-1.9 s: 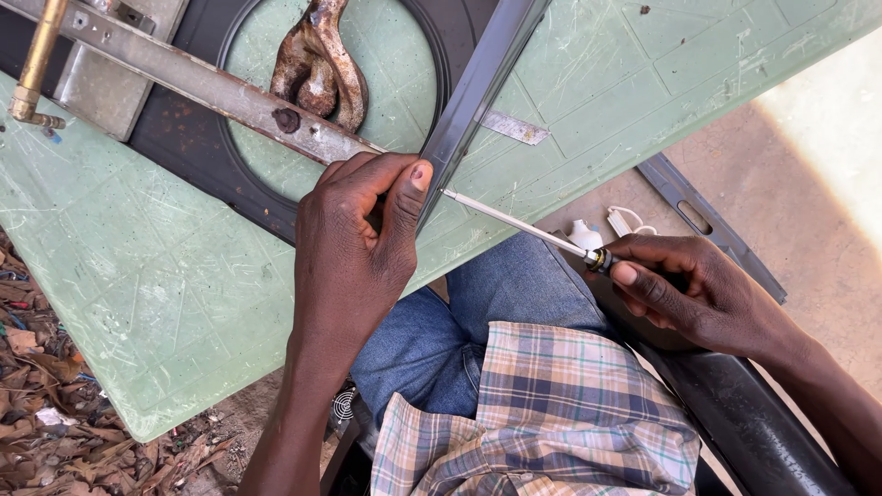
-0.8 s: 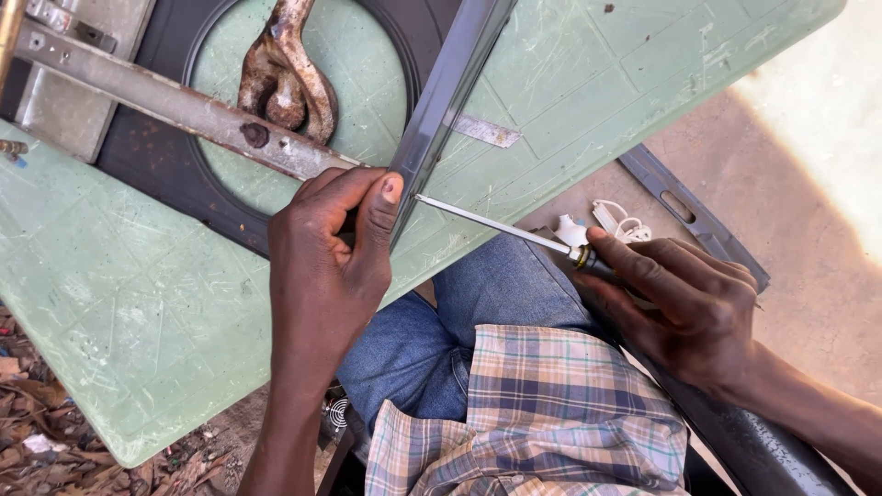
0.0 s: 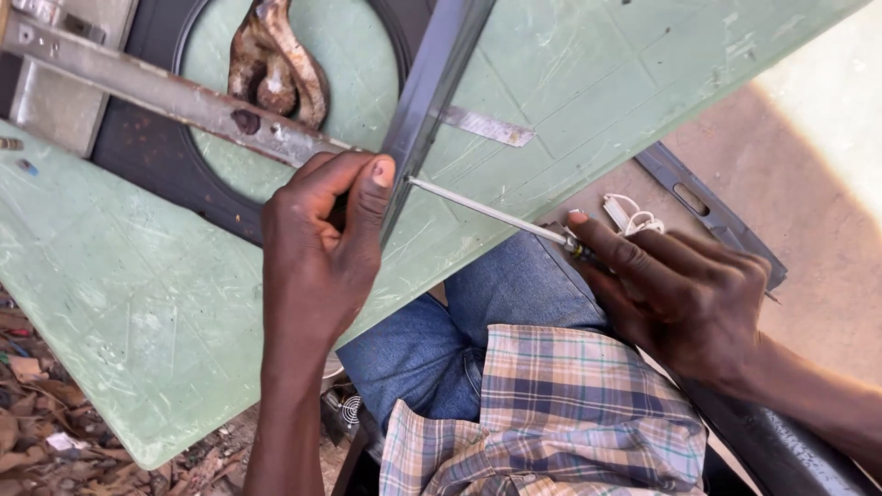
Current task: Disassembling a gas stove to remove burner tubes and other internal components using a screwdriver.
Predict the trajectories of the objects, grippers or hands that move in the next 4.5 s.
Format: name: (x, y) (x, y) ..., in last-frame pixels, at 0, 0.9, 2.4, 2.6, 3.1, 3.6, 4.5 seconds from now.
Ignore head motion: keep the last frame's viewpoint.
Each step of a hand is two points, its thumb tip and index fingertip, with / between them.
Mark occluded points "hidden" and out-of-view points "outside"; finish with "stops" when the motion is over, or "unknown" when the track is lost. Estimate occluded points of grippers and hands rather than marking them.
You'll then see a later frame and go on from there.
black and yellow screwdriver: (576, 247) (584, 232) (570, 237) (570, 237) (566, 245) (682, 33) (492, 89)
left hand: (382, 163)/(395, 190) (373, 160)/(377, 208) (359, 176)/(367, 218) (359, 173)/(364, 218) (359, 162)/(350, 220) (362, 161)/(347, 230) (361, 158)/(372, 206)
right hand: (576, 260)/(576, 217) (632, 242)/(606, 237) (595, 255)/(623, 230) (608, 260)/(600, 252) (593, 249)/(595, 243) (695, 34)/(720, 44) (416, 185)/(422, 186)

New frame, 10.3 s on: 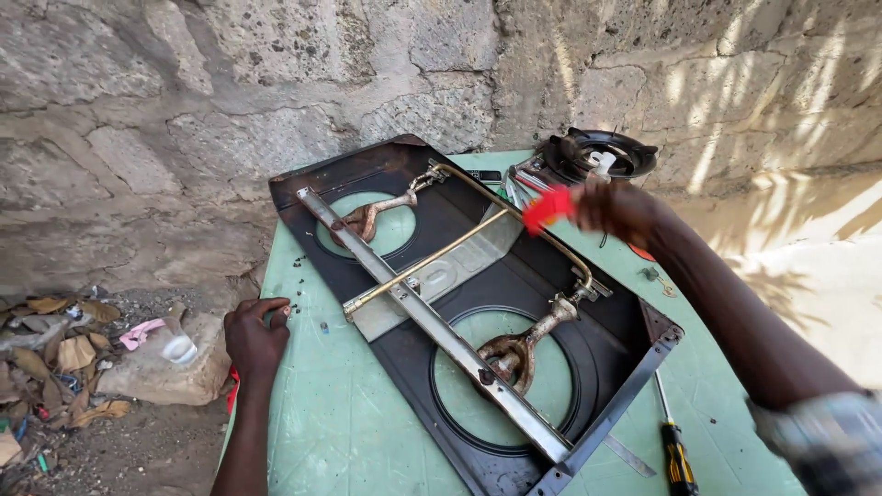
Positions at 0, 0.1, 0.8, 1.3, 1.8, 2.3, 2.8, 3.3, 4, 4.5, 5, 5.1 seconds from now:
metal bar with two burners and tubes: (404, 293) (404, 293) (404, 293) (404, 293) (404, 302) (400, 301) (401, 310) (393, 313) (382, 303) (396, 303) (394, 318) (395, 317)
small red cloth: (549, 208) (547, 139) (523, 154) stops
left hand: (284, 313)/(285, 304) (283, 310)/(286, 302) (248, 324)/(261, 304) (557, 455)/(539, 467) (551, 441)/(545, 460) (531, 441)/(526, 461) (524, 447)/(515, 466) (505, 455)/(510, 480) (340, 322)/(345, 323) (344, 326)/(341, 310) (368, 342)/(340, 300) (368, 344)/(341, 301)
right hand: (587, 192)/(574, 195) (587, 153)/(582, 165) (833, 425)/(811, 415) (666, 466)/(655, 445) (628, 451)/(605, 419) (619, 454)/(599, 422) (620, 451)/(593, 424) (632, 452)/(589, 424) (471, 463)/(509, 443) (474, 440)/(499, 426) (463, 455)/(497, 454) (458, 458)/(496, 458)

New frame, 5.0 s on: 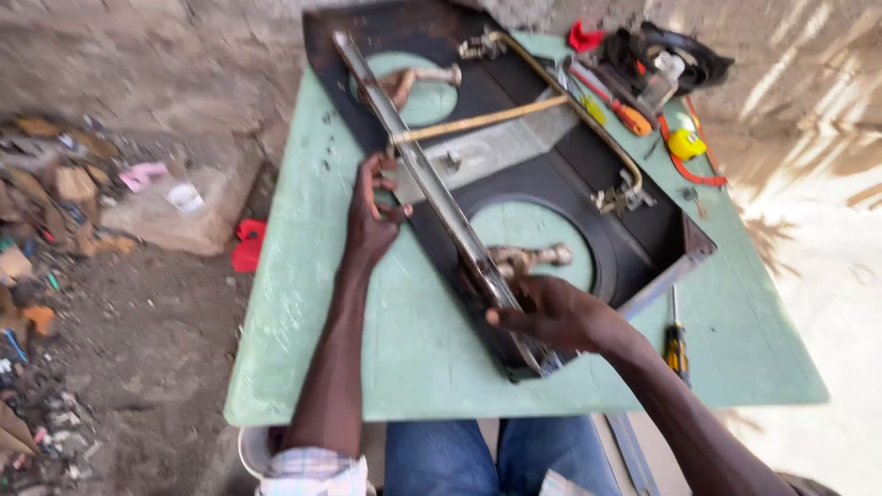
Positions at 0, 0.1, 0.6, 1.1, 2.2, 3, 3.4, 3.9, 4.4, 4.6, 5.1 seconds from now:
metal bar with two burners and tubes: (430, 186) (430, 185) (424, 187) (426, 185) (399, 184) (402, 181) (407, 195) (398, 192) (388, 191) (384, 181) (384, 193)
left hand: (406, 202)/(384, 153) (406, 204)/(385, 154) (408, 208)/(386, 156) (403, 218)/(385, 185) (518, 371)/(493, 348) (335, 266)/(327, 249) (393, 161)/(384, 152) (376, 152)/(380, 145) (390, 155)/(382, 136) (386, 143)/(346, 122) (377, 154)/(390, 157)
right hand: (496, 312)/(524, 318) (492, 314)/(524, 320) (475, 307)/(507, 314) (473, 295)/(498, 307) (443, 295)/(464, 325) (428, 339)/(450, 344) (423, 342)/(443, 332) (422, 356)/(449, 346) (434, 378)/(452, 364) (440, 373)/(451, 369) (406, 380)/(437, 359)

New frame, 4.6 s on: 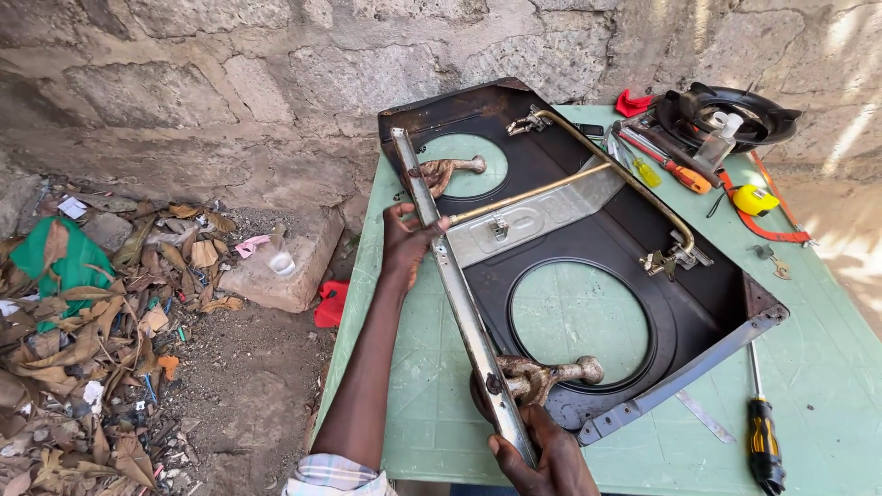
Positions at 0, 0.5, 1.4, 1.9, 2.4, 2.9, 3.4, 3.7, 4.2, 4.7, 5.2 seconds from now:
metal bar with two burners and tubes: (444, 255) (444, 264) (445, 261) (441, 270) (431, 269) (387, 274) (393, 289) (407, 310) (431, 275) (459, 280) (462, 286)
left hand: (446, 222)/(413, 205) (439, 229)/(451, 232) (432, 226)/(450, 231) (428, 225)/(446, 227) (411, 228)/(432, 230) (366, 252)/(390, 244) (357, 243)/(382, 238) (353, 242)/(379, 254) (369, 216)/(384, 228) (407, 222)/(411, 235) (414, 227)/(415, 242)
right hand: (495, 438)/(506, 434) (464, 443)/(495, 423) (461, 232)/(459, 229) (469, 215)/(461, 200) (457, 221)/(453, 194) (458, 244)/(447, 221) (483, 365)/(469, 331) (470, 457)/(495, 439) (593, 387)/(568, 389) (633, 443)/(566, 391) (629, 495)/(592, 423)

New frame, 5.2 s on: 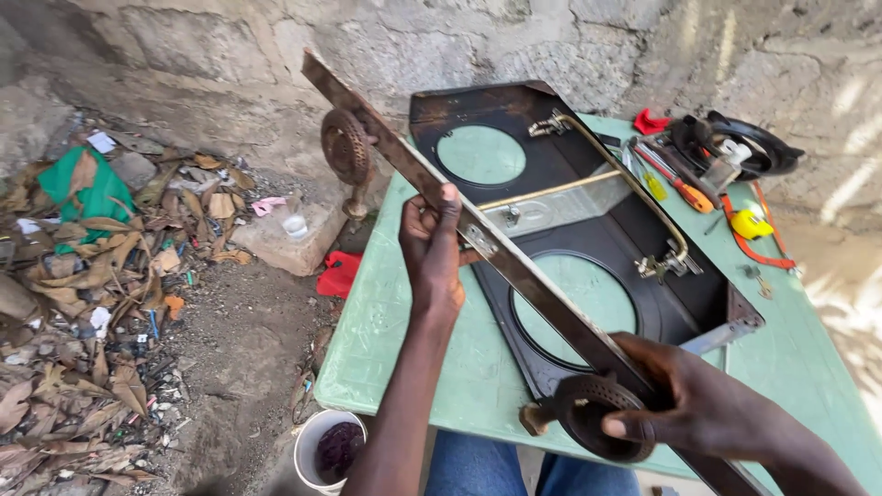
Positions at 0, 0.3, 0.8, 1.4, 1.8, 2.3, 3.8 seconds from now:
metal bar with two burners and tubes: (485, 242) (499, 246) (643, 254) outside outside outside outside
left hand: (451, 187)/(447, 203) (462, 192)/(455, 208) (616, 209)/(600, 212) outside outside outside unknown
right hand: (604, 426)/(579, 375) (636, 429)/(610, 373) (814, 495)/(777, 401) outside outside outside outside

